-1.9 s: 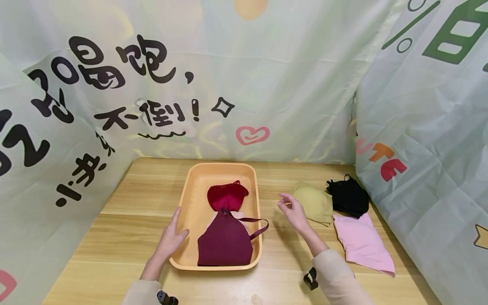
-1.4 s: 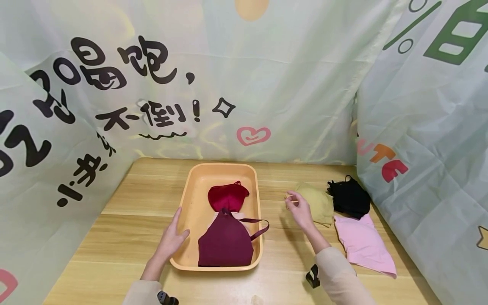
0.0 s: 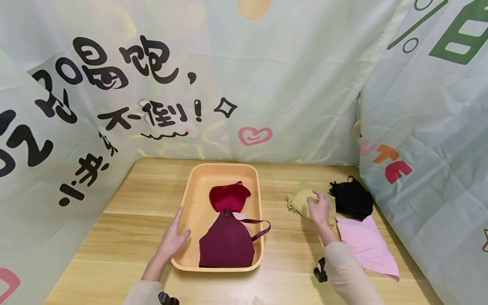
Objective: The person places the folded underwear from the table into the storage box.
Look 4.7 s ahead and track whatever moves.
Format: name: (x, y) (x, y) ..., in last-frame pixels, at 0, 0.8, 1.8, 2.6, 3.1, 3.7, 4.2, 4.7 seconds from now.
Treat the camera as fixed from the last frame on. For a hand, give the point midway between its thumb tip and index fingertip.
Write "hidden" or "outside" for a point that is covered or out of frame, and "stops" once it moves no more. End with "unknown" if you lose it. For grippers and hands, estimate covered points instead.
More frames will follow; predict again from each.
folded yellow bra: (311, 203) (311, 203) (307, 201) (306, 202) (306, 201) (298, 193) (285, 183) (263, 180)
right hand: (316, 195) (328, 200) (324, 197) (323, 198) (322, 197) (316, 189) (303, 181) (282, 177)

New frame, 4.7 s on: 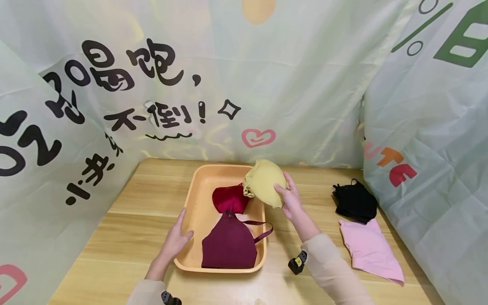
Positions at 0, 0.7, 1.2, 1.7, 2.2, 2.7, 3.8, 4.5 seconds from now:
folded yellow bra: (266, 181) (244, 187) (235, 191) (231, 197) (230, 198) stops
right hand: (285, 179) (261, 182) (250, 184) (245, 190) (246, 191) (248, 191) (268, 195) (284, 198)

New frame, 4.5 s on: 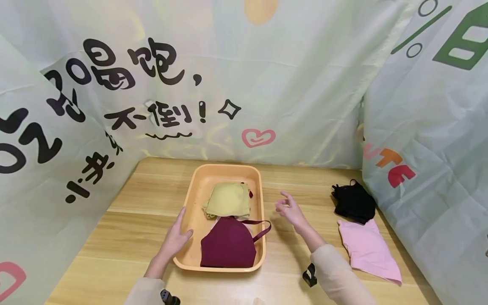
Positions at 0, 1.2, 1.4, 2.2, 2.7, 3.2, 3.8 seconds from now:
right hand: (283, 198) (313, 207) (317, 208) (330, 211) (343, 214) (352, 217) (366, 224)

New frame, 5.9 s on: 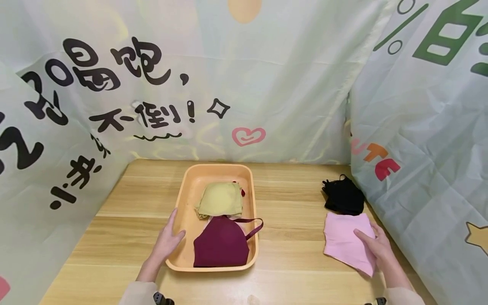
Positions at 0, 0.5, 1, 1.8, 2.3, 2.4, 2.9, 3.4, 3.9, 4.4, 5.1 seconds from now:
folded pink underwear: (350, 241) (345, 239) (337, 232) (311, 221) (291, 222) (285, 223) (265, 227) (242, 232) (228, 234) (220, 232) (220, 235)
right hand: (370, 226) (362, 225) (359, 222) (334, 211) (314, 209) (309, 209) (287, 212) (263, 217) (247, 219) (237, 216) (234, 225)

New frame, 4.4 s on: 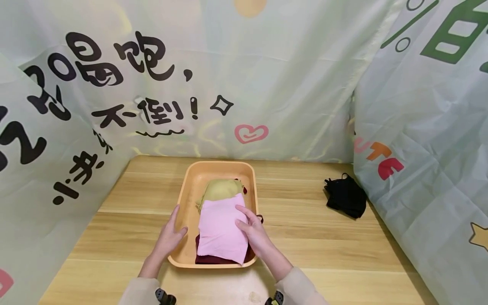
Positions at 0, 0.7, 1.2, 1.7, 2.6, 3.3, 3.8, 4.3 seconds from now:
right hand: (239, 214) (236, 223) (244, 225) (264, 215) (299, 201) (314, 196) (329, 195) (344, 195)

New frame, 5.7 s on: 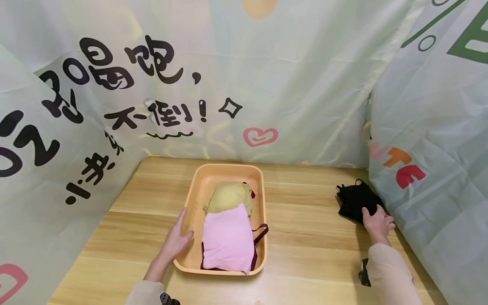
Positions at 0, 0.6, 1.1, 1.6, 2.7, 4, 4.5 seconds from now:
folded black bra: (361, 202) (360, 202) (358, 203) (356, 207) hidden (309, 203) (292, 198)

